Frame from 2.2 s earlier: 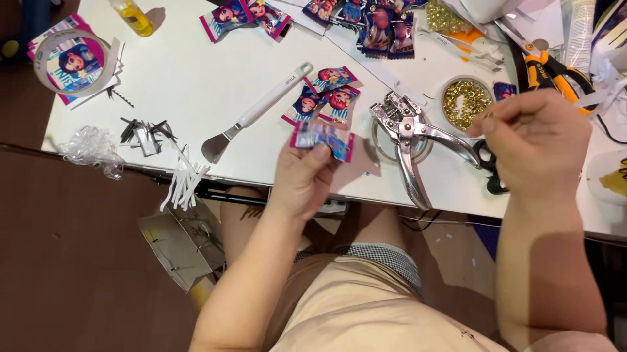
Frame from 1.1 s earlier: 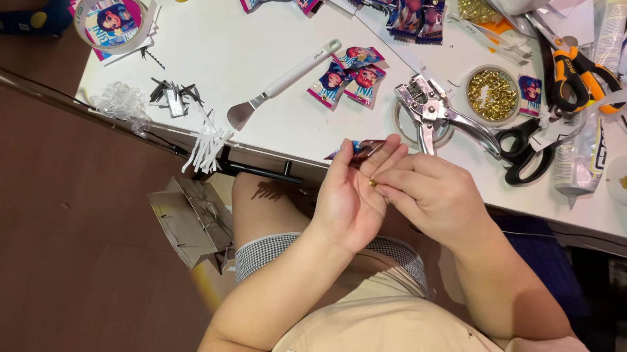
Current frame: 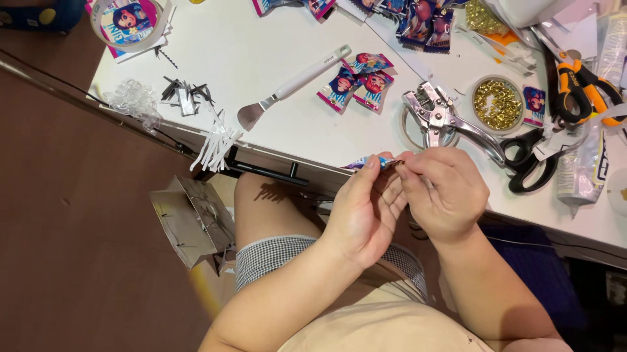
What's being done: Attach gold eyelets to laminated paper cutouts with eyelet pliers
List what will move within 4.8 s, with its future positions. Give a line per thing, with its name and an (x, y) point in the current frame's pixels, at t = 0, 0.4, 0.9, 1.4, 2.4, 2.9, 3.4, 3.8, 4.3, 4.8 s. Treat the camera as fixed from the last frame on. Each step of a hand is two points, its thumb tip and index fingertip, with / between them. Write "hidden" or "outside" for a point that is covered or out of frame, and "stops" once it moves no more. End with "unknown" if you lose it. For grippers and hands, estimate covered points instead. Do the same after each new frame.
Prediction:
silver eyelet pliers: (441, 121) (441, 121) (441, 121) (441, 121) (400, 221) (400, 222) (397, 220) (397, 219) (451, 126) (429, 119)
pink laminated character cutout: (373, 163) (374, 164) (374, 165) (377, 171) (353, 139) (365, 141) (366, 142) (345, 139) (338, 140) (347, 147)
small gold eyelet: (400, 162) hidden hidden hidden hidden hidden hidden (355, 173) (348, 174) hidden
left hand: (375, 157)/(389, 157) (377, 158)/(392, 159) (382, 162)/(391, 164) (382, 170)/(384, 161) (352, 157)/(365, 136) (365, 162)/(376, 142) (364, 160)/(378, 144) (344, 147)/(370, 146) (332, 144)/(364, 139) (344, 151)/(375, 140)
right hand: (400, 158)/(405, 157) (401, 161)/(407, 163) (397, 166)/(401, 166) (433, 163)/(453, 135) (473, 264)/(386, 236) (472, 264)/(386, 227) (469, 263)/(387, 229) (470, 260)/(391, 228) (436, 184)/(469, 125) (413, 159)/(435, 129)

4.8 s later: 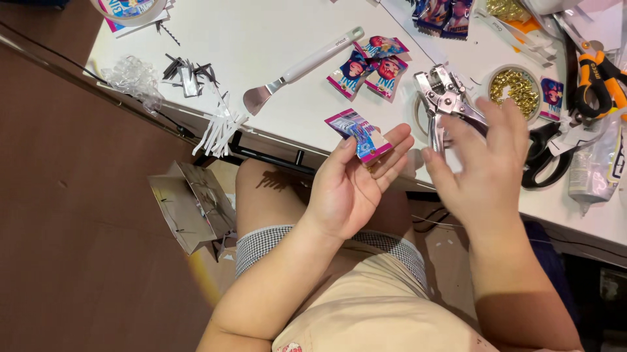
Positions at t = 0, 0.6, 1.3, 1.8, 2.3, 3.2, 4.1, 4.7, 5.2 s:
silver eyelet pliers: (446, 108) (448, 109) (445, 107) (442, 190) (403, 223) (409, 218) (397, 193) (403, 187) (395, 180)
pink laminated character cutout: (358, 135) (370, 146) (374, 144) (345, 131) (362, 141) (368, 140) (408, 131) (423, 119) (408, 123)
left hand: (354, 139)/(387, 128) (364, 152)/(393, 139) (377, 159)/(393, 145) (348, 143)/(362, 127) (361, 157)/(378, 141) (365, 154)/(386, 143) (421, 222)/(411, 187) (431, 231)/(402, 185) (414, 217)/(390, 182)
right hand: (426, 149)/(450, 118) (404, 177)/(405, 173) (431, 157)/(464, 100) (471, 227)/(445, 157) (491, 263)/(389, 222) (483, 272)/(405, 218) (383, 233)/(378, 187) (377, 225)/(370, 190) (373, 236)/(365, 203)

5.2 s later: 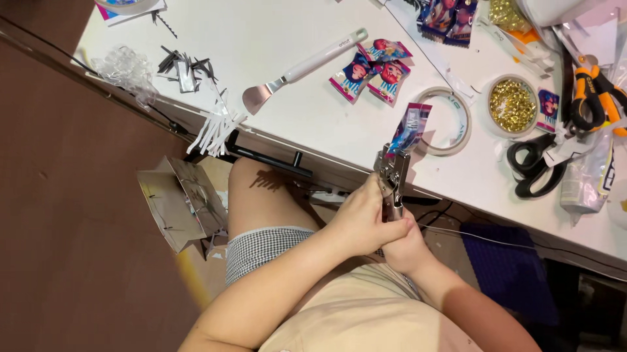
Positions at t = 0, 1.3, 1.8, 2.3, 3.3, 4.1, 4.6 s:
silver eyelet pliers: (394, 186) (388, 251) (443, 147) (437, 125) (441, 120) stops
pink laminated character cutout: (409, 129) (345, 164) (350, 102) (362, 42) (357, 45) stops
pink laminated character cutout: hidden hidden outside outside (380, 104) (423, 195) (422, 195)
left hand: (412, 224)/(388, 187) (339, 182)/(353, 144) (364, 117)/(341, 76) (355, 30)/(348, 0) (373, 125)/(374, 66) (399, 202)/(397, 194) (398, 200)/(396, 202)
right hand: (369, 241)/(362, 207) (471, 294)/(348, 261) (428, 205)/(470, 147) (419, 177)/(472, 121) (477, 192)/(481, 168) (428, 202)/(442, 176) (426, 197)/(436, 174)

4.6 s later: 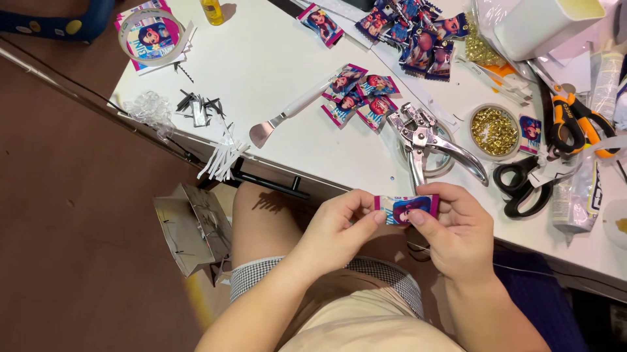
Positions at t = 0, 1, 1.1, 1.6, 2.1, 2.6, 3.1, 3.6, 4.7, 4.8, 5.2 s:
silver eyelet pliers: (423, 143) (423, 143) (423, 143) (432, 141) (416, 232) (403, 233) (405, 236) (410, 245) (405, 246) (401, 252) (392, 273)
pink laminated character cutout: (406, 209) (389, 197) (385, 191) (358, 161) (376, 154) (385, 174) (389, 183) (392, 195) (388, 199) (388, 201) (394, 223)
left hand: (382, 213)/(381, 216) (369, 204)/(368, 206) (364, 199)/(362, 201) (338, 174)/(336, 184) (351, 157)/(346, 181) (367, 175)/(348, 198) (362, 189)/(351, 209) (369, 201)/(362, 223) (368, 205)/(363, 228) (367, 207)/(361, 231) (364, 231)/(350, 243)
right hand: (412, 213)/(421, 191) (423, 191)/(443, 152) (415, 191)/(450, 134) (424, 200)/(450, 139) (452, 299)/(389, 227) (442, 295)/(378, 230) (452, 287)/(378, 235) (463, 293)/(382, 245) (448, 300)/(379, 252) (434, 304)/(376, 251) (393, 322)/(364, 272)

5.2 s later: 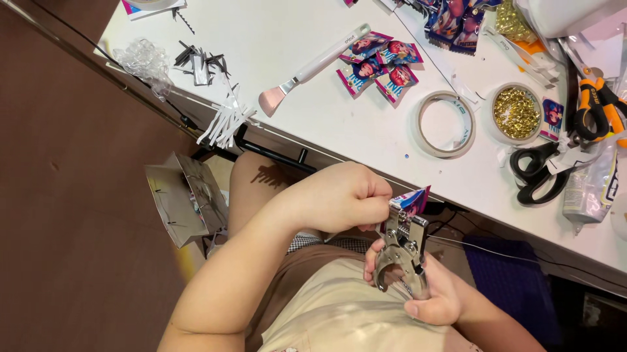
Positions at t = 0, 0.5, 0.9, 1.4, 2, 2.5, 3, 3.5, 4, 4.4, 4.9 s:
silver eyelet pliers: (402, 254) (401, 240) (392, 214) (398, 215) (442, 197) (436, 117) (444, 118) stops
pink laminated character cutout: (410, 202) (413, 189) (418, 177) (424, 175) (370, 125) (349, 130) (355, 122) (344, 122) (338, 129) stops
left hand: (379, 209)/(363, 221) (379, 194)/(366, 208) (387, 187)/(387, 184) (385, 181)/(381, 185) (354, 150)/(351, 151) (329, 142)/(327, 143) (344, 134)/(337, 118) (330, 105)/(331, 107) (333, 113)/(341, 111) (334, 117)/(345, 114) (335, 119)/(348, 114)
right hand: (403, 304)/(372, 252) (400, 289)/(377, 240) (386, 254)/(386, 218) (384, 271)/(397, 190) (429, 243)/(425, 176) (422, 158)/(452, 105) (536, 123)/(539, 97) (516, 112)/(509, 105) (504, 117)/(500, 108) (523, 112)/(517, 107) (520, 112)/(510, 108)

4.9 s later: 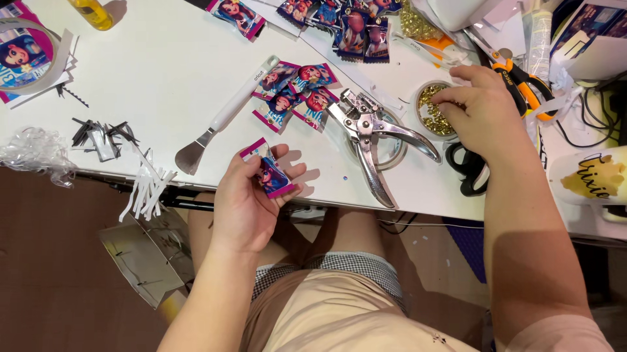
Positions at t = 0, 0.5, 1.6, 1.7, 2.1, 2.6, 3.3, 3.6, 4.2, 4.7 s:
pink laminated character cutout: (266, 169) (268, 170) (270, 168) (270, 168) (277, 169) (278, 170) (277, 170) (278, 172) (278, 170) (337, 214)
left hand: (258, 158)/(273, 148) (259, 157)/(279, 149) (260, 156)/(275, 147) (260, 156)/(273, 148) (266, 165)/(276, 150) (268, 167)/(280, 150) (268, 168)/(279, 150) (269, 168)/(279, 151) (270, 170)/(280, 151) (362, 227)/(342, 195)
right hand: (443, 105)/(433, 102) (444, 105)/(428, 103) (438, 109)/(435, 109) (439, 107)/(435, 110) (440, 106)/(438, 104) (443, 106)/(431, 104) (426, 107)/(425, 102) (434, 106)/(426, 102) (447, 110)/(441, 109) (399, 242)/(405, 225)

